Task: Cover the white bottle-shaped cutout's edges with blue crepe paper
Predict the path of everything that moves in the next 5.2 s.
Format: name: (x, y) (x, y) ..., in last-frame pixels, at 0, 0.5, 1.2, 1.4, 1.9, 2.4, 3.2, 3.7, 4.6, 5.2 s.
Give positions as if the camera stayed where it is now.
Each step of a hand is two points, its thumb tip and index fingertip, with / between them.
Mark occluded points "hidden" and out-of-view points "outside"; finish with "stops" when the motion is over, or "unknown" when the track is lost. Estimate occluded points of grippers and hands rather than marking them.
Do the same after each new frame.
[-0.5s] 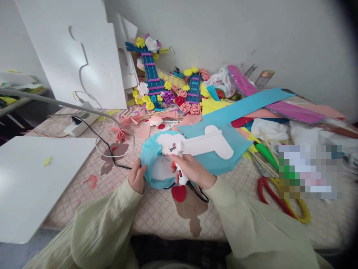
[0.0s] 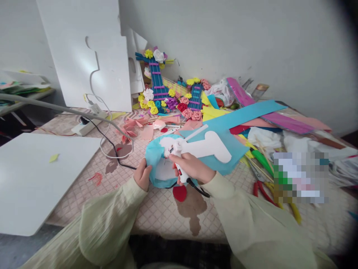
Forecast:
white bottle-shaped cutout with blue crepe paper: (191, 149) (191, 146) (188, 155) (187, 155) (191, 154) stops
white hot glue gun: (176, 155) (174, 152) (204, 148) (206, 149) (213, 150) (216, 150) (217, 150) stops
left hand: (150, 165)/(152, 166) (152, 166)/(150, 170) (162, 174)/(164, 172) (158, 171)/(164, 168) (164, 172)/(167, 163) (168, 180)/(170, 165) (166, 172)/(169, 162) (166, 171)/(170, 162) (165, 167)/(167, 157) (167, 166)/(168, 154)
right hand: (169, 156)/(174, 167) (162, 155)/(173, 166) (202, 145)/(194, 158) (206, 146)/(195, 158) (215, 147)/(204, 157) (220, 148)/(208, 157) (222, 148)/(209, 157) (222, 148)/(211, 158) stops

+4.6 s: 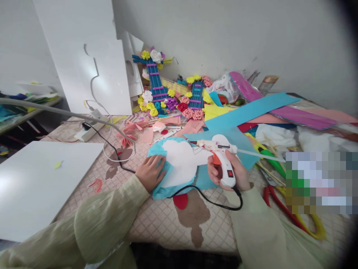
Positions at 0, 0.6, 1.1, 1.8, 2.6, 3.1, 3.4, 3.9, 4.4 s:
white bottle-shaped cutout with blue crepe paper: (194, 156) (194, 156) (194, 156) (194, 156) (194, 156) (194, 156) (195, 156) (187, 137) (178, 130)
white hot glue gun: (220, 154) (221, 154) (222, 155) (226, 155) (228, 158) (252, 173) hidden outside (254, 202)
left hand: (165, 171)/(167, 160) (166, 170)/(167, 158) (162, 178)/(166, 163) (165, 179)/(170, 164) (165, 179)/(170, 163) (152, 167)/(152, 156) (152, 157)/(148, 148) (143, 157)/(144, 150) (157, 162)/(155, 152)
right hand: (226, 151)/(212, 161) (227, 151)/(214, 162) (228, 151)/(214, 162) (229, 151)/(213, 161) (228, 151)/(213, 161) (250, 163)/(229, 172) (289, 256)/outside (295, 253)/(266, 247) (234, 188)/(234, 191)

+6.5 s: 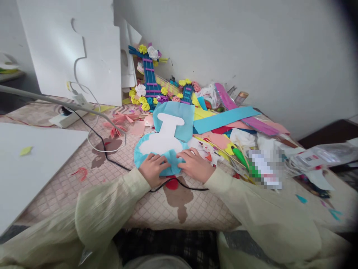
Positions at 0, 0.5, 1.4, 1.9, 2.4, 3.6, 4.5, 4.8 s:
small red round piece: (172, 183) (172, 183) (172, 183) (172, 183) (172, 183) (171, 184) (142, 142) (134, 131)
left hand: (172, 178)/(170, 168) (175, 175)/(169, 169) (172, 170)/(169, 168) (172, 173)/(169, 167) (166, 161)/(169, 157) (172, 179)/(174, 182) (146, 132)/(150, 127) (167, 165)/(168, 162)
right hand: (182, 169)/(181, 168) (177, 163)/(175, 166) (172, 160)/(173, 159) (174, 164)/(173, 159) (175, 156)/(184, 161) (179, 157)/(181, 158) (177, 171)/(184, 167) (175, 170)/(183, 168)

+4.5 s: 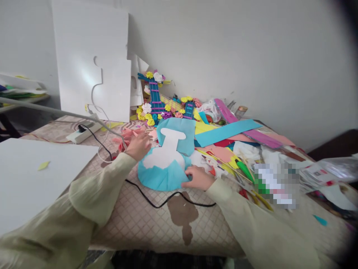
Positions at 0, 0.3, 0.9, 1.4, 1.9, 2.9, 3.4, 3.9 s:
white bottle-shaped cutout with blue crepe paper: (168, 150) (168, 150) (168, 150) (166, 147) (165, 147) (163, 147) stops
small red round piece: (146, 155) (140, 146) stops
left hand: (151, 146)/(155, 142) (171, 179)/(172, 176) (173, 177)/(171, 178) (170, 174)/(169, 177) (171, 173)/(168, 176) (164, 169)/(162, 171) (160, 168)/(159, 170) (157, 168)/(156, 169)
right hand: (181, 186)/(188, 181) (179, 184)/(187, 182) (174, 177)/(182, 176) (177, 173)/(179, 173) (174, 172)/(177, 172) (179, 187)/(171, 183) (181, 185)/(172, 182) (183, 181)/(173, 173)

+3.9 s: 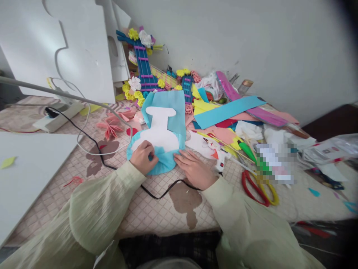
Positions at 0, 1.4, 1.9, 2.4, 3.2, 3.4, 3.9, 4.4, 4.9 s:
white bottle-shaped cutout with blue crepe paper: (158, 130) (157, 131) (156, 130) (155, 129) (154, 127) (152, 127) (152, 127) (153, 126) (149, 122)
left hand: (154, 156)/(152, 158) (159, 155)/(163, 158) (158, 156)/(160, 161) (152, 157)/(158, 161) (147, 161)/(156, 159) (146, 161)/(156, 159) (144, 151)/(143, 143) (146, 146)/(128, 121) (144, 147)/(120, 116)
right hand: (184, 168)/(173, 160) (168, 167)/(172, 163) (169, 165)/(171, 166) (168, 165)/(168, 165) (174, 161)/(165, 153) (168, 162)/(161, 156) (161, 163)/(155, 157) (159, 163)/(155, 158) (176, 160)/(176, 166)

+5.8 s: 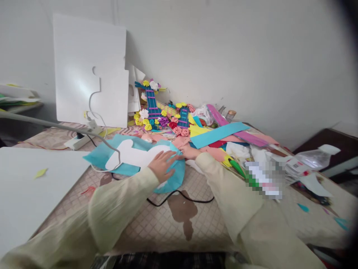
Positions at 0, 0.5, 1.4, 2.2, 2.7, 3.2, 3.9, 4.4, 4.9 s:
white hot glue gun: (212, 171) (212, 173) (190, 157) (190, 157) (191, 157) (189, 156) stops
left hand: (172, 171)/(177, 159) (173, 172)/(175, 169) (169, 163)/(172, 165) (171, 162)/(171, 163) (168, 162)/(168, 164) (168, 162)/(169, 164) (170, 165)/(171, 167) stops
right hand: (176, 160)/(176, 156) (212, 174)/(220, 196) (189, 155)/(186, 157) (190, 159)/(186, 159) (190, 158)/(186, 156) (187, 159)/(184, 161) stops

